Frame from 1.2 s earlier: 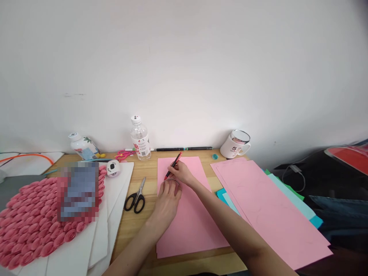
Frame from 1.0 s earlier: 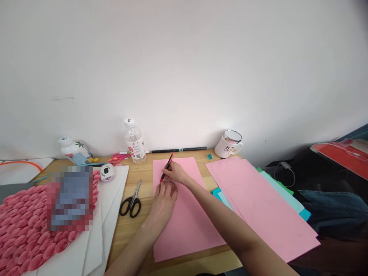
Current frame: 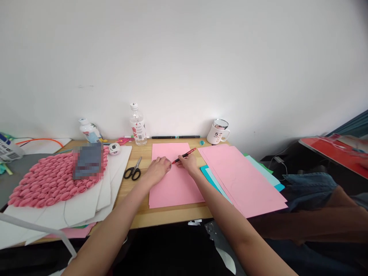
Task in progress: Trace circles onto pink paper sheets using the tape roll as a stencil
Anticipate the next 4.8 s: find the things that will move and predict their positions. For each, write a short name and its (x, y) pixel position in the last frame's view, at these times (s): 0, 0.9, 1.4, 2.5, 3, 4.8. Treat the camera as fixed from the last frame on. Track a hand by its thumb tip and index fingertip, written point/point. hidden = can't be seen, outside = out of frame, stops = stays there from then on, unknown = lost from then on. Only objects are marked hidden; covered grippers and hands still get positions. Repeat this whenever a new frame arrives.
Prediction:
black and red pen: (184, 156) (186, 165) (180, 181) (184, 178) (165, 186) (144, 154)
right hand: (178, 156)/(178, 160) (180, 163)/(177, 163) (174, 178)/(170, 175) (177, 177)/(173, 175) (161, 184)/(156, 179) (146, 159)/(145, 157)

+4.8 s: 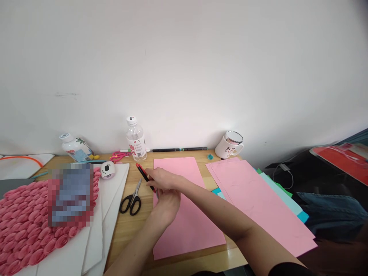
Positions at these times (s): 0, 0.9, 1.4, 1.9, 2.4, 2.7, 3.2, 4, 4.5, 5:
black and red pen: (145, 177) (204, 173) (216, 196) (222, 192) (207, 176) (187, 171) (185, 170) (185, 173) stops
thin clear tape roll: hidden (168, 190) (166, 192) (193, 189) stops
right hand: (149, 184)/(147, 181) (198, 170)/(201, 175) (210, 193)/(209, 197) (217, 189)/(215, 193) (202, 175)/(200, 176) (183, 172)/(182, 174) (181, 171)/(180, 172) (182, 174)/(180, 176) stops

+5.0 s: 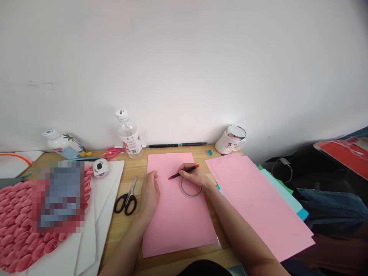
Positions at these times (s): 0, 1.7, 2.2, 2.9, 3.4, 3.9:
black and red pen: (184, 172) (202, 187) (200, 187) (201, 186) (213, 178) (195, 159)
left hand: (153, 181)/(158, 174) outside unknown
right hand: (181, 172)/(179, 175) (192, 195)/(195, 186) (190, 197)/(193, 186) (195, 196)/(192, 183) (207, 178)/(202, 173) (189, 158)/(188, 166)

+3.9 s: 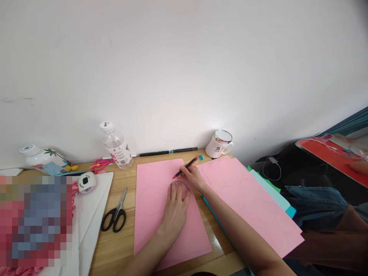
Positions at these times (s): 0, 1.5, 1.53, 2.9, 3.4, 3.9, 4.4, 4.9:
black and red pen: (186, 166) (190, 166) (190, 166) (205, 180) (206, 191) (211, 218) (208, 216) (195, 229)
left hand: (181, 203)/(188, 191) (177, 200)/(188, 190) (177, 200)/(188, 190) (180, 196)/(185, 194) (175, 197)/(186, 192) (174, 198)/(186, 192) (176, 198)/(183, 200) (179, 200)/(182, 200)
right hand: (180, 166)/(180, 173) (185, 165)/(187, 171) (184, 165)/(187, 171) (199, 180)/(198, 182) (200, 191)/(199, 192) (202, 213)/(199, 210) (201, 212)/(196, 207) (190, 224)/(186, 219)

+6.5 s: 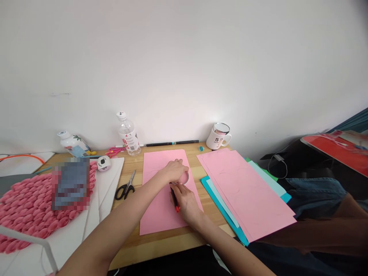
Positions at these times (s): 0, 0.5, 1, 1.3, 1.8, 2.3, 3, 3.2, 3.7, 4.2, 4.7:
black and red pen: (174, 198) (179, 203) (200, 153) (167, 160) (165, 161) (182, 153) (190, 185) (190, 189) (201, 200) (195, 208) (207, 192)
thin clear tape roll: (179, 176) (179, 176) (179, 175) (179, 176) (179, 176) (179, 175) (178, 175) (179, 176) (187, 183) (182, 191) (182, 190)
pink paper sheet: (169, 189) (169, 189) (169, 189) (169, 189) (169, 189) (169, 189) (169, 189) (168, 189) (167, 177) stops
left hand: (179, 183)/(184, 175) (178, 183)/(185, 175) (179, 182)/(184, 179) (178, 186)/(186, 179) (178, 185)/(185, 179) (178, 185)/(184, 176) (186, 205)/(186, 193) (185, 229)/(184, 214) (183, 211)/(181, 210) (177, 206)/(174, 189) (176, 199)/(176, 188)
right hand: (181, 201)/(169, 187) (181, 204)/(174, 197) (193, 153)/(194, 154) (166, 164)/(169, 161) (165, 166)/(166, 162) (182, 158)/(184, 154) (186, 183)/(180, 178) (185, 184)/(180, 184) (194, 192)/(189, 194) (189, 201)/(182, 204) (198, 186)/(191, 180)

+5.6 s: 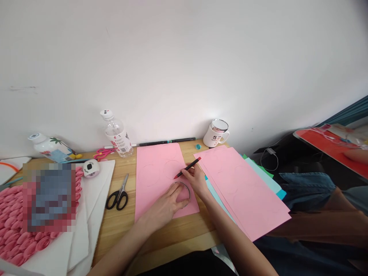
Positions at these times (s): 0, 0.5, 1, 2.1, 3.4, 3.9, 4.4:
black and red pen: (187, 167) (178, 169) (185, 165) (213, 202) (185, 233) (199, 238) (216, 176)
left hand: (176, 204)/(191, 202) (179, 205)/(192, 202) (176, 204)/(190, 202) (185, 203)/(185, 208) (183, 204)/(185, 204) (183, 206)/(189, 201) unknown
right hand: (182, 169)/(186, 165) (176, 173)/(176, 164) (182, 170)/(182, 161) (202, 196)/(197, 195) (181, 228)/(172, 217) (194, 233)/(182, 223) (204, 178)/(202, 178)

